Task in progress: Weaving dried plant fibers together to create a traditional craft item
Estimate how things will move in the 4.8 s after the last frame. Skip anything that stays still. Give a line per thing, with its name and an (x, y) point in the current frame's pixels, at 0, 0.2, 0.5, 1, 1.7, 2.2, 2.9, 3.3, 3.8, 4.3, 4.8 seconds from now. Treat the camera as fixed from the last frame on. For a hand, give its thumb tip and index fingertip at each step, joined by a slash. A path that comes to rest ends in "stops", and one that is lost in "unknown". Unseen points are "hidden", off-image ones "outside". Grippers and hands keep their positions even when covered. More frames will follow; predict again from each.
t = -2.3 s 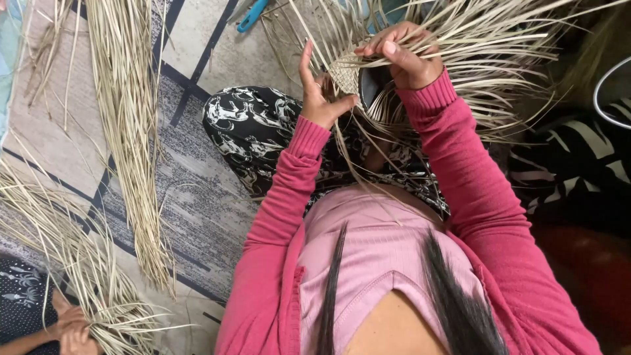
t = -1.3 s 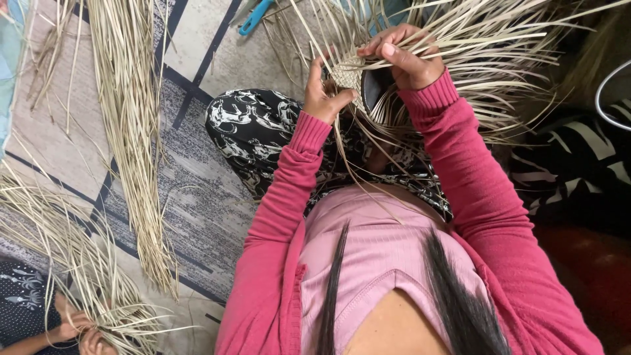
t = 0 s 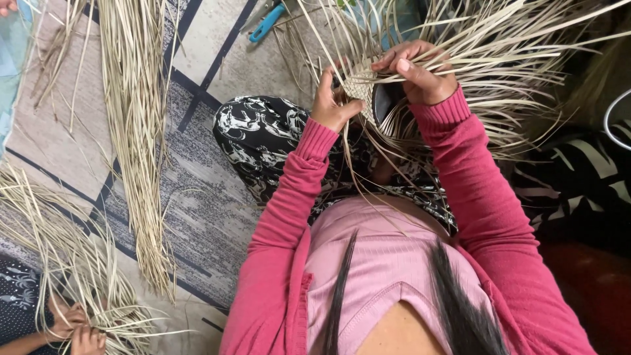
partly woven straw basket: (389, 93) (391, 93) (393, 93) (398, 92) (386, 100) (384, 93) (379, 95) stops
left hand: (367, 105)/(341, 58) (368, 106)/(344, 58) (369, 105)/(331, 62) (372, 102)/(349, 54) (351, 68)/(350, 64) (327, 63)/(335, 62) (334, 72)/(336, 70) (341, 69)/(340, 69) (338, 71)/(336, 69) (330, 74)/(345, 75) (315, 107)/(322, 101)
right hand: (399, 68)/(399, 64) (399, 67)/(402, 64) (403, 67)/(404, 65) (409, 64)/(409, 64) (356, 91)/(358, 77) (356, 69)/(360, 62) (342, 84)/(333, 74) (344, 85)/(359, 75) (371, 100)/(378, 89) (362, 112)/(351, 99) (362, 112)/(360, 110)

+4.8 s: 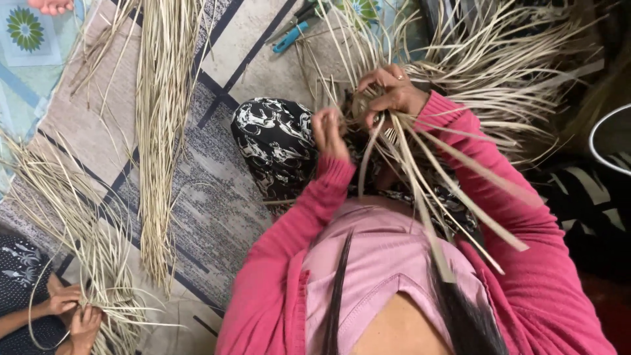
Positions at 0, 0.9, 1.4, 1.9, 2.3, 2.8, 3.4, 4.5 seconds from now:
partly woven straw basket: (386, 106) (394, 109) (390, 108) (389, 105) (398, 105) (416, 112) (417, 105) (414, 105)
left hand: (330, 117)/(336, 113) (354, 86)/(363, 128) (343, 79)/(340, 91) (344, 83)/(350, 91) (356, 85)/(357, 99) (389, 92)/(378, 91) (397, 88)/(381, 78) (358, 183)/(359, 185)
right hand: (371, 124)/(370, 121) (376, 132)/(374, 126) (373, 137)/(374, 130) (375, 132)/(374, 132) (403, 186)/(399, 183) (480, 260)/(450, 228) (387, 113)/(399, 120) (380, 183)/(382, 185)

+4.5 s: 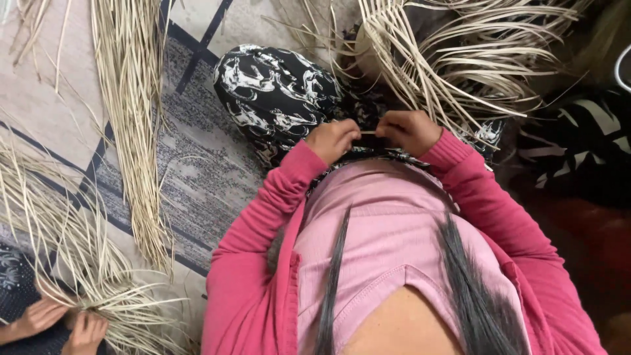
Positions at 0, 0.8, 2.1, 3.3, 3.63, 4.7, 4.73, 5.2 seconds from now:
single dried fiber strip: (368, 132) (341, 125) (321, 23) (321, 180) (348, 148) (438, 2) outside outside
left hand: (354, 136)/(355, 138) (341, 104)/(338, 108) (215, 66)/(225, 67) (335, 168)/(334, 168) (258, 193)/(283, 189) (353, 27)/(369, 25) (350, 29)/(366, 26) (299, 47)/(315, 38)
right hand: (381, 135)/(383, 137) (356, 101)/(344, 84) outside (347, 159)/(342, 159) (431, 67)/(417, 76) outside outside outside

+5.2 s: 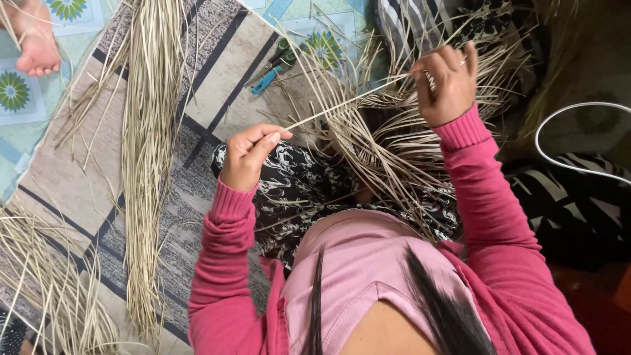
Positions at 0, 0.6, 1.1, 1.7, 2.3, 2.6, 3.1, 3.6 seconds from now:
single dried fiber strip: (347, 102) (360, 112) (322, 109) (292, 59) outside stops
knotted bundle of dried fibers: (547, 64) (547, 64) (547, 64) (547, 64) (547, 64) (613, 77) outside outside
left hand: (278, 138)/(289, 133) (340, 119)/(344, 117) (218, 126)/(220, 129) (260, 105)/(263, 99) (276, 148)/(258, 135) (275, 124)/(268, 106) (521, 109)/(545, 76) (512, 93)/(527, 93)
right hand: (423, 65)/(415, 68) (360, 114)/(355, 113) (387, 103)/(386, 104) (371, 41)/(366, 18) (547, 121)/(577, 123) (544, 118)/(564, 119) outside/(628, 46) outside

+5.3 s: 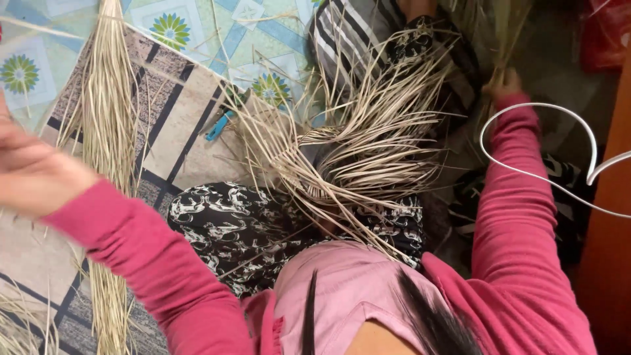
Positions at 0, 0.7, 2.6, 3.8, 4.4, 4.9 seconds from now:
knotted bundle of dried fibers: (506, 44) (442, 76) stops
single dried fiber strip: (49, 33) (290, 138) (326, 97) (388, 78) (265, 141) (293, 134)
left hand: outside (267, 140)/(275, 138) (233, 146)/(234, 153) (201, 182)/(202, 177) (202, 171)/(212, 170) (275, 145)/(280, 137)
right hand: (487, 89)/(499, 68) (310, 148)/(304, 141) (416, 48)/(422, 32) (505, 10)/(503, 14) (319, 117)/(320, 118) (309, 125)/(315, 118)

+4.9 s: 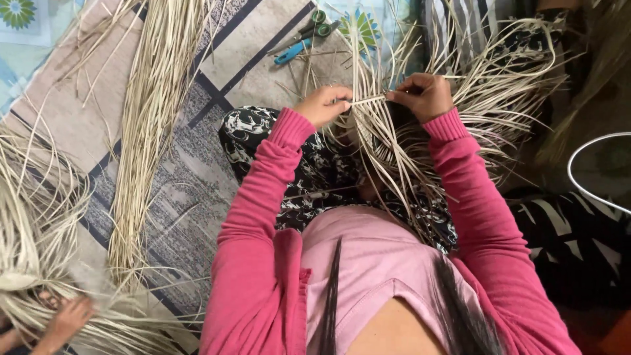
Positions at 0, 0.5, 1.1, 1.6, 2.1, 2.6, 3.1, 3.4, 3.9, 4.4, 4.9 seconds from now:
single dried fiber strip: (368, 100) (373, 96) (372, 95) (374, 97) (373, 99) (371, 97) (346, 106) (337, 113) (331, 118) (316, 123) (355, 108)
left hand: (347, 106)/(354, 99) (355, 101)/(355, 104) (354, 100)/(353, 105) (358, 109)/(359, 101) (358, 107)/(349, 93) (350, 106)/(349, 96) (302, 131)/(306, 130) (280, 142)/(287, 141) (254, 149)/(260, 147) (226, 158)/(233, 154) (312, 117)/(312, 94)
right hand: (388, 96)/(397, 90) (389, 94)/(398, 90) (393, 91)/(399, 90) (394, 92)/(399, 90) (393, 94)/(399, 93) (392, 95)/(399, 93) (394, 95)/(398, 91) (391, 96)/(399, 92) (404, 95)/(405, 89) (399, 97)/(401, 93) (396, 96)/(398, 93)

